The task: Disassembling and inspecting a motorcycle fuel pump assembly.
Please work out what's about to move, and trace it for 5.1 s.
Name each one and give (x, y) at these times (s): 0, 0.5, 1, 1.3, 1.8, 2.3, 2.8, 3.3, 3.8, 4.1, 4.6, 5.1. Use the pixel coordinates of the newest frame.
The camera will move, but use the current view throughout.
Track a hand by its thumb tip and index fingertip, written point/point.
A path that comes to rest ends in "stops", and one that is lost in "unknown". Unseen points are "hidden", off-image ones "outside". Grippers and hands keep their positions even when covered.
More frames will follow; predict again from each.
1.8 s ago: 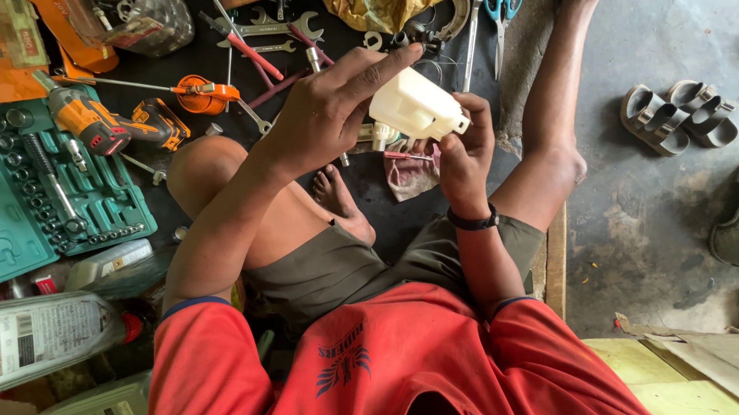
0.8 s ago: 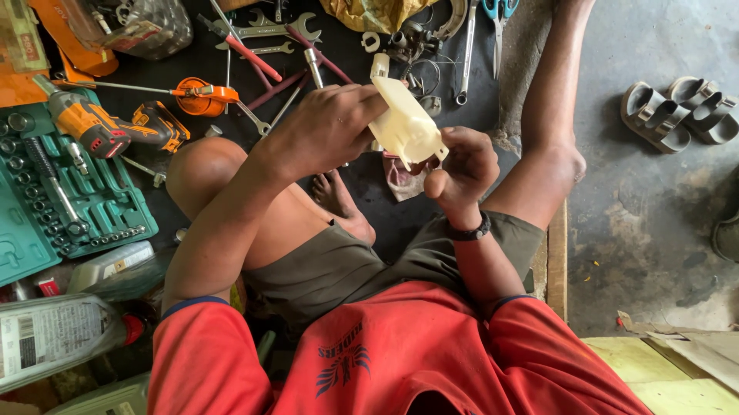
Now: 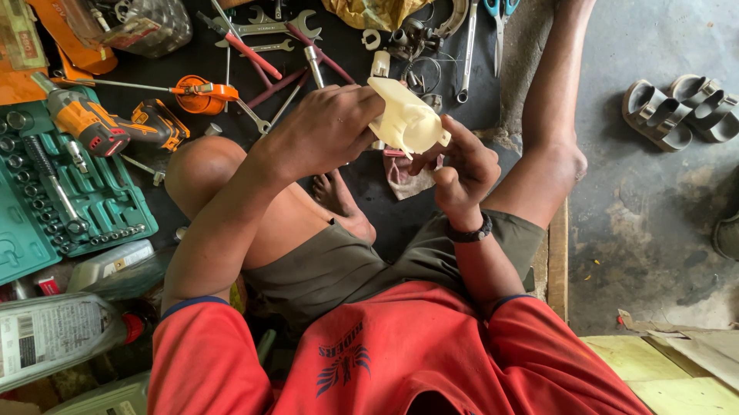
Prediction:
large cream plastic pump housing: (406, 118) (405, 120) (403, 112) (394, 107) (376, 69) (447, 76) (442, 104) (448, 102) stops
small cream plastic end cap: (380, 63) (380, 63) (380, 63) (380, 63) (380, 63) (380, 63) (380, 63) (373, 67) (371, 68) (321, 133) hidden hidden
left hand: (378, 129)/(372, 110) (380, 131)/(374, 110) (372, 124)/(366, 110) (382, 130)/(363, 101) (396, 122)/(408, 110) (383, 169)/(388, 91) (368, 154)/(365, 82) (377, 141)/(368, 72) (377, 104)/(369, 54) (404, 106)/(419, 80) (400, 129)/(406, 103) (394, 128)/(396, 107)
right hand: (441, 176)/(444, 115) (432, 164)/(442, 117) (347, 208)/(371, 133) (397, 175)/(414, 156) (430, 133)/(451, 104) (446, 81)/(455, 70) (417, 113)/(447, 101) (375, 91)/(376, 68) (389, 76)/(406, 49) (419, 109)/(442, 89) (431, 153)/(444, 104) (430, 152)/(438, 112)

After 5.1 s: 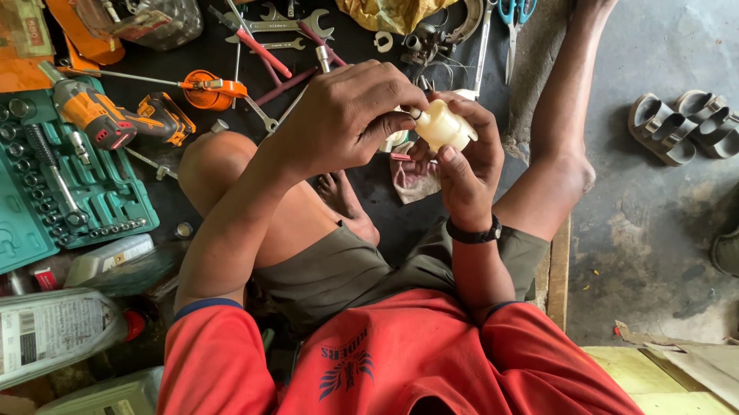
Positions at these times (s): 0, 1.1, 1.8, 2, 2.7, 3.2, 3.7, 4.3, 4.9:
small cream plastic end cap: hidden (446, 128) hidden (503, 135) (494, 142) (494, 144) (460, 113) (414, 82) (365, 49)
cream fuel pump assembly with red wire: (395, 139) (395, 139) (395, 139) (395, 139) (395, 139) (395, 139) (395, 139) (395, 139) (410, 115)
left hand: (412, 122)/(417, 102) (408, 122)/(411, 107) (411, 129)/(417, 106) (411, 131)/(417, 108) (400, 113)/(413, 90) (406, 119)/(419, 94) (410, 119)/(418, 69) (407, 114)/(409, 72) (402, 109)/(404, 69)
right hand: (445, 149)/(454, 109) (445, 151)/(449, 106) (451, 152)/(464, 109) (452, 154)/(472, 107) (436, 157)/(460, 119) (451, 154)/(460, 120) (453, 110)/(469, 102) (398, 88)/(403, 95) (377, 138)/(406, 130)

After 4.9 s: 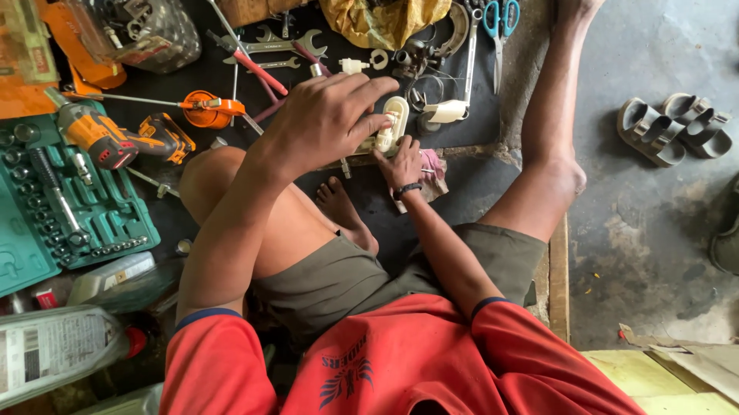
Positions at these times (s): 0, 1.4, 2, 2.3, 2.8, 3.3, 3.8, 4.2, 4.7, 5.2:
large cream plastic pump housing: (446, 112) (446, 112) (442, 110) (445, 107) (449, 109) (446, 111) (414, 126) (372, 137) stops
cream fuel pump assembly with red wire: (390, 124) (360, 86) (322, 75) (324, 72) (322, 71) (319, 70) (316, 67) (304, 56) (288, 8) (281, 12)
left hand: (390, 120)/(390, 83) (332, 25)/(354, 38) (273, 18)/(326, 15) (278, 16)/outside (274, 18)/(312, 5) (263, 16)/(308, 10) (256, 15)/(303, 13) (253, 10)/(304, 3) (249, 4)/outside (242, 11)/outside
right hand: (373, 150)/(401, 141) (394, 117)/(381, 99) (438, 137)/(438, 96) (448, 119)/(461, 106) (450, 114)/(457, 109) (453, 116)/(459, 115) (442, 111)/(446, 128) (392, 111)/(399, 95) (358, 86)/(358, 54) (358, 72)/(362, 45)

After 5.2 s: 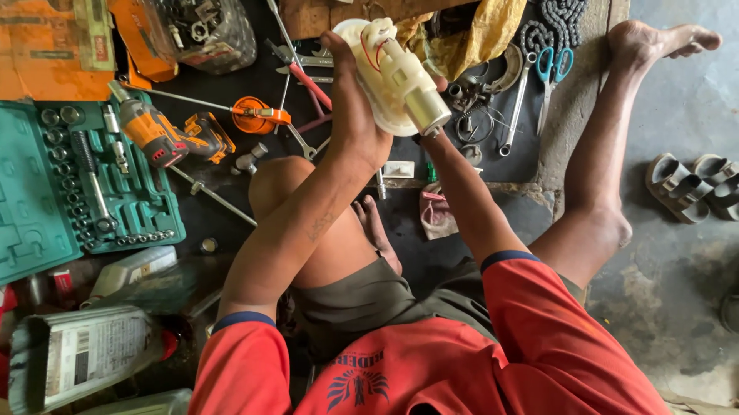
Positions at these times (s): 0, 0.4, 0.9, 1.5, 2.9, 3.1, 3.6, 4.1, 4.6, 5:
small cream plastic end cap: hidden (440, 121) (471, 149) (467, 151) (483, 157) (485, 158) (463, 182) (468, 189) (468, 172) (464, 165)
cream fuel pump assembly with red wire: (395, 76) (402, 65) (429, 73) (442, 95) (463, 108) (460, 106) (440, 114) (438, 114) (442, 111) (439, 107)
left hand: (323, 44)/(384, 34) (332, 35)/(358, 15) (366, 39)/(377, 20) (388, 51)/(396, 30) (436, 64)/(441, 49) (427, 62)/(439, 50) (386, 52)/(461, 63) (376, 49)/(452, 60) (386, 52)/(451, 67) (387, 47)/(442, 62)
right hand: (400, 97)/(409, 72) (447, 133)/(451, 104) (474, 177)/(499, 139) (460, 177)/(492, 142) (478, 175)/(506, 154) (477, 175)/(504, 158) (439, 188)/(465, 202) (449, 201)/(488, 194) (463, 186)/(489, 168) (456, 177)/(483, 162)

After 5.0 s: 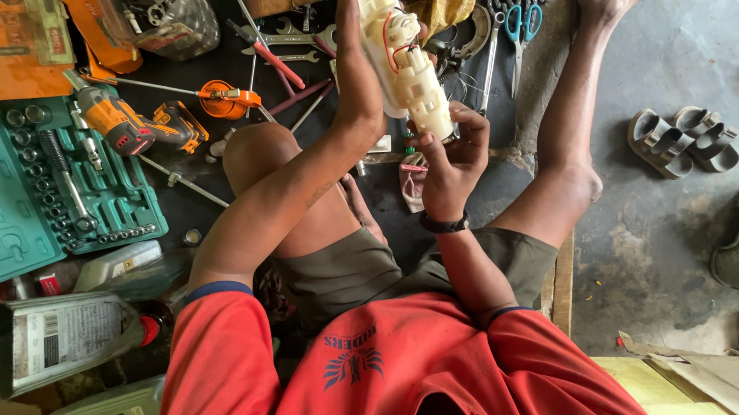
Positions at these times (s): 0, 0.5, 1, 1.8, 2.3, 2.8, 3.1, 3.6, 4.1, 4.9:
small cream plastic end cap: (434, 119) (432, 120) (433, 122) (434, 132) (443, 133) (480, 124) (475, 130) stops
cream fuel pump assembly with red wire: (403, 60) (400, 59) (405, 58) (415, 71) (428, 75) (463, 70) (455, 81) (455, 80) (457, 80) (442, 101)
left hand: outside/(401, 13) (338, 1)/outside (346, 4)/outside (365, 8)/outside (384, 11)/(426, 17) (447, 46)/(416, 11) (442, 44)/(420, 19) (444, 45)/(421, 20) (446, 48)/(423, 21) (412, 78)/(475, 55)
right hand: (428, 132)/(454, 114) (425, 133)/(454, 118) (420, 134)/(454, 120) (421, 140)/(458, 125) (425, 131)/(461, 100) (488, 117)/(482, 86) (484, 124)/(477, 101) (486, 121)/(474, 101) (486, 122)/(474, 98) (478, 114)/(466, 102)

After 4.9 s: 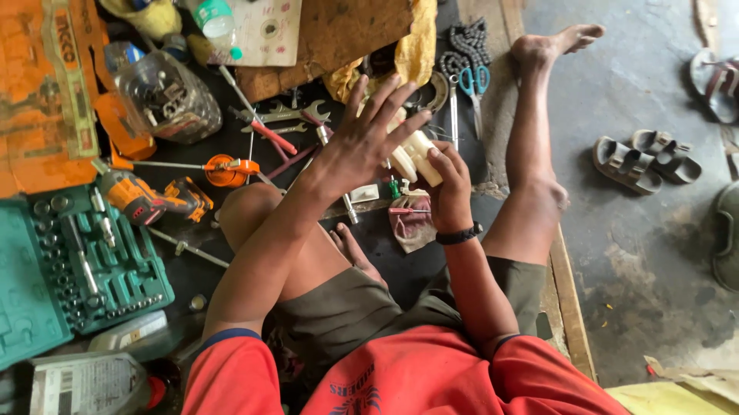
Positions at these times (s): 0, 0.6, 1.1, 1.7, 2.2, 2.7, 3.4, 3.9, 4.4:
small cream plastic end cap: (434, 164) (429, 163) (442, 157) (462, 128) (451, 145) (450, 124) (449, 106) (453, 104) (476, 97)
cream fuel pump assembly with red wire: (406, 148) (397, 160) (403, 147) (416, 140) (430, 156) (423, 138) (406, 119) stops
left hand: (380, 133)/(425, 109) (399, 173)/(407, 127) (412, 178)/(409, 113) (446, 171)/(417, 102) (449, 187)/(429, 124) (449, 166)/(415, 101) (410, 130)/(392, 79) (405, 128)/(391, 76) (405, 121)/(388, 73)
right hand: (437, 153)/(427, 146) (413, 172)/(425, 147) (453, 188)/(487, 137) (424, 151)/(445, 92) (458, 159)/(459, 166) (472, 87)/(464, 109) (432, 138)/(444, 82) (429, 129)/(454, 80) (465, 113)/(484, 76)

